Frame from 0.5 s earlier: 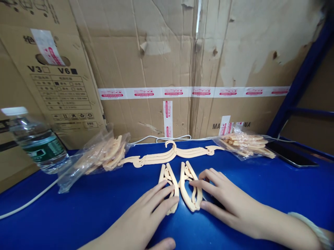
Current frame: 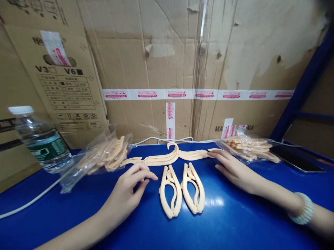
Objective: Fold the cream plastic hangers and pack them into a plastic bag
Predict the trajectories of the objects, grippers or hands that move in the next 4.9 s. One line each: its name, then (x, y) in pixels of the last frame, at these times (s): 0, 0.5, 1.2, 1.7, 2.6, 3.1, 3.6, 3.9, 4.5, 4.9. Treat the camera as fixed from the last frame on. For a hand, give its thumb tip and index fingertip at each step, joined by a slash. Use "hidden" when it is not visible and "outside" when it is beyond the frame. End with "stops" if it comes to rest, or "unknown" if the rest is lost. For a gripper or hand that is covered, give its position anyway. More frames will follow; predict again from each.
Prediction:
cream folding plastic hanger: (177, 157) (179, 156) (182, 153) (190, 141) (190, 145) (181, 154) (184, 166) (185, 168) (182, 175) (187, 211)
left hand: (145, 176)/(156, 182) (152, 186)/(153, 192) (146, 183)/(155, 187) (141, 191)/(147, 195) (146, 179)/(146, 164) (154, 179)/(156, 165) (155, 181)/(160, 171) (155, 183)/(161, 172) (153, 173)/(151, 168) (165, 185)/(162, 185)
right hand: (215, 164)/(206, 154) (212, 168)/(205, 159) (212, 165)/(213, 168) (218, 161)/(219, 162) (219, 166)/(219, 166) (218, 172)/(214, 170) (236, 170)/(217, 166) (238, 170)/(217, 164) (217, 174)/(208, 167) (212, 181)/(208, 169)

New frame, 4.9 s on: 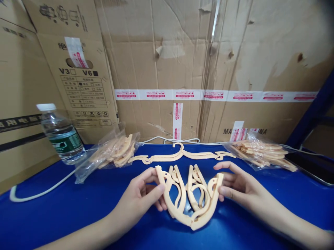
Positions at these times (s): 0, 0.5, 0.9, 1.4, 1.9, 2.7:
cream folding plastic hanger: (191, 212) (188, 209) (186, 212) (191, 209) (193, 203) (197, 207)
left hand: (170, 184)/(168, 184) (171, 188)/(169, 187) (171, 190)/(164, 186) (173, 220)/(185, 208) (175, 225)/(186, 198) (173, 239)/(186, 191)
right hand: (218, 185)/(215, 172) (216, 207)/(207, 203) (220, 224)/(200, 205) (222, 229)/(201, 205) (223, 230)/(201, 199) (228, 230)/(205, 201)

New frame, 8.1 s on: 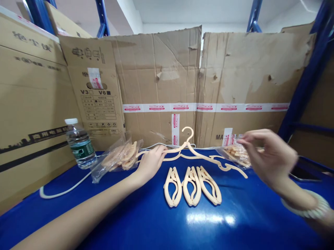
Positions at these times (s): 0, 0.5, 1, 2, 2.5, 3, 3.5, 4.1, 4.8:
cream folding plastic hanger: (187, 144) (189, 148) (188, 155) (185, 165) (181, 159) (185, 200) (184, 201) (188, 202) (188, 200)
left hand: (165, 153)/(167, 153) (162, 162)/(166, 157) (157, 167)/(149, 156) (164, 175)/(168, 169) (163, 173)/(163, 165) (171, 177)/(168, 171) (174, 184)/(172, 176) (179, 197)/(178, 199) (181, 202)/(182, 186)
right hand: (237, 144)/(240, 145) (218, 167)/(220, 174) (215, 171)/(218, 178) (230, 171)/(216, 167) (214, 171)/(208, 162) (209, 175)/(211, 169) (200, 202)/(199, 205) (207, 216)/(194, 198) (210, 221)/(194, 199)

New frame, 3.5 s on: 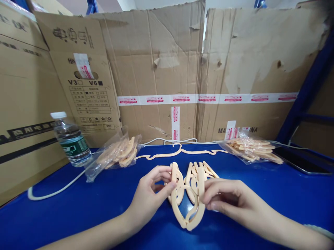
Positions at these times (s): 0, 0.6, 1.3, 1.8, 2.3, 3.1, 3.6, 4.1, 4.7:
cream folding plastic hanger: (178, 186) (178, 186) (178, 186) (178, 186) (178, 186) (178, 186) (176, 178) (173, 175) (164, 170)
cream folding plastic hanger: (194, 181) (194, 181) (194, 181) (194, 181) (194, 181) (194, 181) (196, 180) (191, 177) (181, 170)
cream folding plastic hanger: (210, 173) (210, 173) (210, 173) (210, 173) (210, 173) (210, 173) (214, 178) (209, 176) (198, 168)
cream folding plastic hanger: (188, 200) (192, 201) (193, 200) (213, 188) (235, 179) (234, 181) (230, 176) (224, 176) (215, 169)
left hand: (176, 182)/(173, 173) (182, 197)/(181, 199) (184, 202)/(185, 183) (178, 200)/(189, 184) (174, 194)/(186, 186) (180, 212)/(198, 200) outside/(206, 201) (189, 246)/(198, 194) (176, 215)/(186, 187)
right hand: (207, 202)/(205, 205) (215, 217)/(199, 196) (219, 224)/(199, 198) (225, 192)/(205, 174) (231, 180)/(222, 171) (240, 209)/(219, 170) outside/(212, 187) (225, 242)/(202, 186) (199, 213)/(190, 172)

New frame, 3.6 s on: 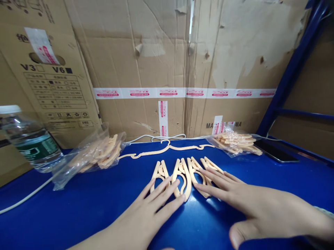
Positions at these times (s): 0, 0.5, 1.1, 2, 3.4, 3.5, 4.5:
cream folding plastic hanger: (160, 178) (156, 176) (146, 170) (145, 174) stops
cream folding plastic hanger: (181, 179) (176, 176) (167, 168) stops
cream folding plastic hanger: (199, 176) (194, 174) (185, 166) stops
cream folding plastic hanger: (215, 172) (210, 172) (202, 165) (199, 164) (201, 168) stops
left hand: outside/(190, 201) outside/(183, 193) (160, 218)/(172, 187) (152, 197)/(166, 184) (151, 196)/(166, 188) stops
right hand: (232, 248)/(198, 184) (209, 241)/(188, 183) (185, 213)/(176, 170) (191, 175)/(196, 178) (206, 165)/(206, 166) (207, 165)/(208, 165) (206, 144)/(205, 149)

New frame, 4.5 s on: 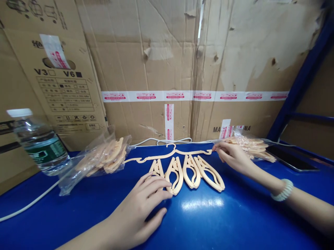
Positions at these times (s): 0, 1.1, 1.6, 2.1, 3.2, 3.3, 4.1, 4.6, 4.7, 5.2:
cream folding plastic hanger: (175, 151) (189, 137) (190, 145) (176, 159) (177, 160) (180, 168) (188, 212) (186, 210) (186, 204) (187, 194)
left hand: (159, 205)/(175, 200) (157, 187)/(164, 174) (149, 170)/(144, 159) (159, 184)/(161, 171) (158, 182)/(157, 174) (156, 180)/(152, 171) (173, 200)/(164, 172) (178, 213)/(180, 204) (180, 217)/(185, 197) (179, 217)/(183, 186)
right hand: (216, 149)/(214, 154) (221, 146)/(219, 148) (232, 159)/(225, 157) (220, 175)/(208, 172) (218, 171)/(208, 161) (218, 169)/(207, 161) (207, 202)/(207, 203) (210, 215)/(191, 208) (210, 214)/(191, 203) (210, 207)/(194, 193)

